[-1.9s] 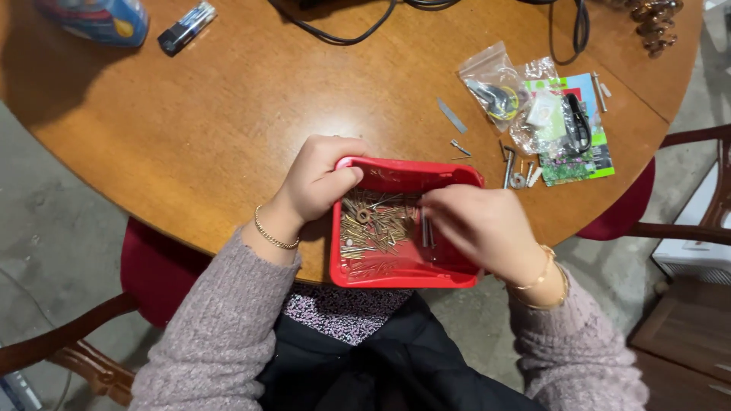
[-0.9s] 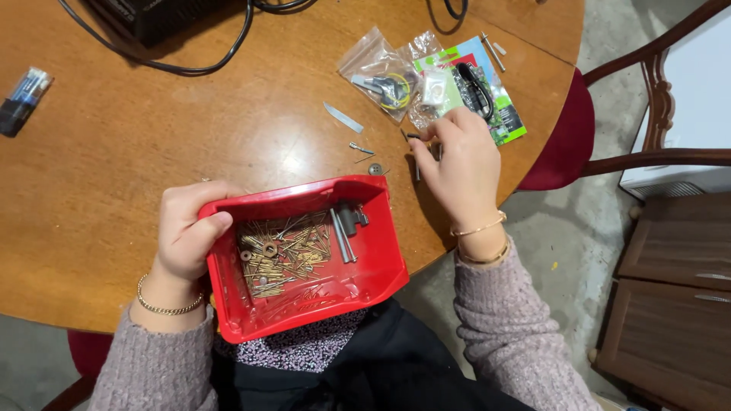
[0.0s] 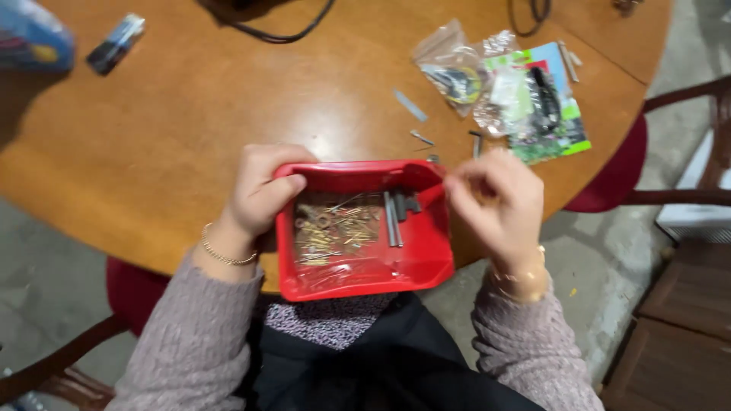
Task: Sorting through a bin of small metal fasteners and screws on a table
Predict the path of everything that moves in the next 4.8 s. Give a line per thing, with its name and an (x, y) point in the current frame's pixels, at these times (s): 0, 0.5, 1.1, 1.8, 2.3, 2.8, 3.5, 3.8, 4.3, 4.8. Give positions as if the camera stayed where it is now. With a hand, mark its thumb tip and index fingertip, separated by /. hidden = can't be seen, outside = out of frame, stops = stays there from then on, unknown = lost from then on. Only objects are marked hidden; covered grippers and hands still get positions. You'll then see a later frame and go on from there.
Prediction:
long silver bolt: (476, 146) (476, 146) (476, 146) (473, 156) (392, 206) (324, 215) hidden hidden hidden hidden
dark hex key: (473, 134) (473, 134) (473, 134) (473, 134) (473, 134) (473, 134) (473, 134) (473, 134) (462, 145) hidden
right hand: (440, 181)/(445, 179) (364, 222)/(367, 215) (503, 156)/(511, 161) (469, 174)/(481, 183) (406, 219)/(407, 219) (351, 215)/(358, 212) (496, 168)/(499, 165) (470, 160)/(487, 163) (460, 159)/(475, 166) (439, 214)/(443, 219)

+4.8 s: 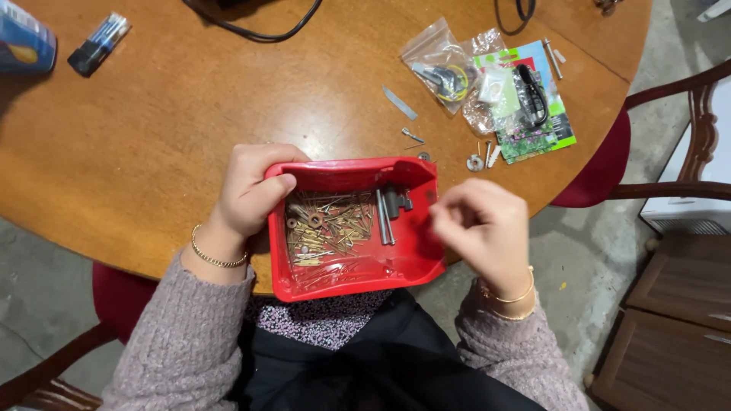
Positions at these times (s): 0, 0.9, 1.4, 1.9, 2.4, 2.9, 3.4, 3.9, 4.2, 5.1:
silver metal washer: (475, 163) (475, 163) (475, 163) (475, 163) (473, 164) (475, 167) (400, 189) (295, 221) (300, 213) (297, 209)
right hand: (431, 208)/(435, 213) (372, 218)/(388, 219) (384, 216)/(387, 212) (473, 175)/(474, 164) (476, 173)/(482, 155) (472, 174)/(478, 165) (369, 230)/(365, 235) (318, 250)/(297, 230) (325, 239)/(301, 214) (477, 162)/(487, 161)

